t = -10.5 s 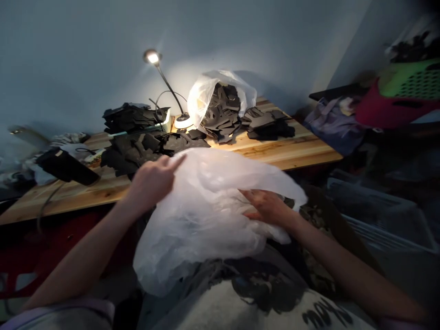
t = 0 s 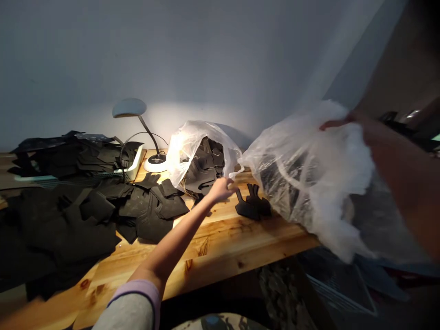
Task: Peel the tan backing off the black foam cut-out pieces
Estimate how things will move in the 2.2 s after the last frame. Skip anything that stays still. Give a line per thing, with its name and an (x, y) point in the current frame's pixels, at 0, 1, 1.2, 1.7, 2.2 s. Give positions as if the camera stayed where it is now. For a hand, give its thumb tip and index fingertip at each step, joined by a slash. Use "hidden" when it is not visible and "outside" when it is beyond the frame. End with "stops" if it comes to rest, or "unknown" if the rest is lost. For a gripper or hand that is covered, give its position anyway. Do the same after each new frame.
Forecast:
white plastic bag: (313, 174) (273, 162) (248, 162) (263, 162) (259, 161)
stack of black foam cut-outs: (253, 205) (241, 229) (237, 233) (235, 248) (251, 187)
left hand: (239, 186)/(237, 182) (251, 256)/(255, 228) (243, 258)/(252, 235) (242, 266)/(252, 253) (247, 192)/(246, 182)

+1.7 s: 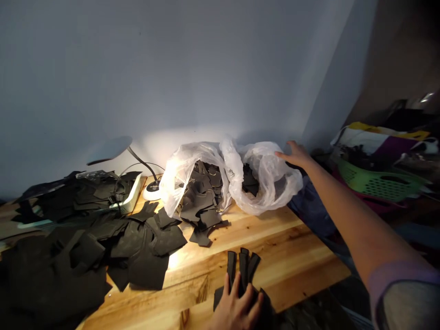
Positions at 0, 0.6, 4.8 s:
stack of black foam cut-outs: (241, 289) (239, 219) (238, 191)
left hand: (252, 314)/(263, 295) (239, 222)/(239, 209) unknown
right hand: (276, 153)/(288, 143) (264, 177)/(268, 175) unknown

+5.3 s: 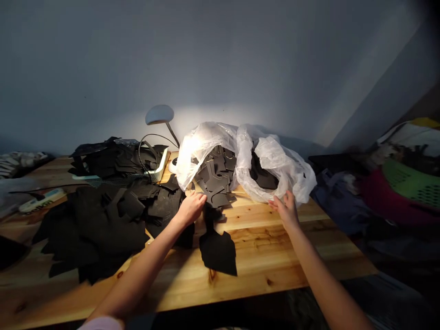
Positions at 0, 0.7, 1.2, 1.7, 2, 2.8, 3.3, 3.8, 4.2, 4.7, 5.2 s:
large black fabric panel: (219, 250) (219, 250) (219, 250) (219, 250) (217, 250) (212, 234) stops
black foam cut-out with narrow arm: hidden (224, 228) (226, 235) (185, 225) (193, 236) (227, 261) (235, 257) (224, 254) stops
tan backing paper: hidden hidden (236, 242) hidden hidden (260, 268) (265, 268) hidden hidden hidden hidden
left hand: (201, 203)/(206, 204) (229, 242)/(230, 231) (223, 235)/(222, 241) (176, 235)/(173, 240) (189, 256)/(182, 253) (233, 289)/(220, 273) (219, 269)/(209, 257) (210, 263)/(207, 258) (210, 261)/(207, 255) stops
right hand: (271, 196)/(282, 186) (233, 235)/(234, 245) (242, 235)/(248, 249) (244, 248)/(247, 236) (231, 273)/(223, 252) (243, 264)/(249, 261) (254, 264)/(258, 260) (243, 263)/(240, 256) (240, 262)/(236, 253) stops

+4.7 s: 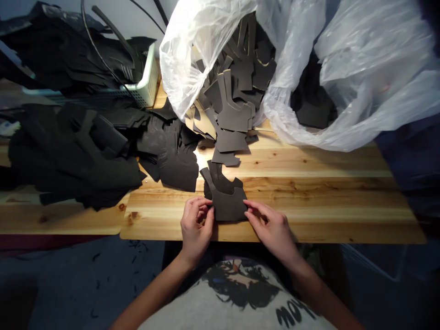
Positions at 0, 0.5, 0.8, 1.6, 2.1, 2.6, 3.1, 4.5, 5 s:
black foam cut-out with narrow arm: (228, 202) (227, 202) (227, 203) (220, 200) (226, 217) (232, 221) (250, 224) (230, 214) (230, 214)
left hand: (211, 208)/(212, 204) (211, 207)/(212, 203) (211, 207)/(212, 203) (211, 207)/(208, 202) (212, 220)/(214, 216) (224, 227)/(210, 206) (212, 224)/(212, 215) (214, 214)/(214, 216) (214, 213)/(214, 216)
right hand: (249, 211)/(243, 203) (249, 211)/(241, 203) (248, 212)/(240, 202) (229, 205)/(222, 195) (234, 214)/(231, 205) (236, 218)/(240, 217) (255, 219)/(260, 217) (238, 210)/(234, 210) (237, 210)/(233, 210)

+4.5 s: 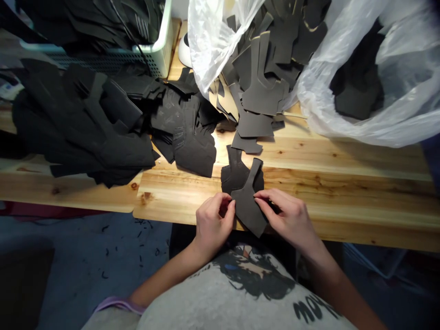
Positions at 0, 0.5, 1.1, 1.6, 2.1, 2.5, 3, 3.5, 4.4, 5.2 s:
large black fabric panel: (236, 177) (236, 177) (236, 177) (236, 177) (236, 177) (236, 177) (236, 177) (236, 177) (239, 185) (332, 197)
black foam cut-out with narrow arm: (250, 204) (249, 203) (249, 203) (247, 202) (257, 205) (256, 207) (255, 208) (255, 207) (257, 213) (334, 189)
large black fabric panel: hidden hidden hidden hidden hidden hidden hidden hidden (197, 149) (243, 186)
left hand: (232, 202)/(232, 204) (232, 201)/(232, 203) (232, 200)/(233, 202) (231, 206)/(226, 201) (254, 231)/(254, 200) (252, 232)/(253, 197) (252, 231)/(254, 199) (252, 231)/(262, 208) (257, 243)/(254, 206) (242, 145)/(245, 145)
right hand: (260, 200)/(255, 200) (259, 200)/(253, 200) (258, 200)/(250, 197) (256, 202)/(253, 197) (284, 210)/(278, 204) (272, 205)/(272, 206) (272, 206)/(269, 208) (274, 202)/(272, 200) (255, 187)/(253, 170) (279, 186)/(279, 171)

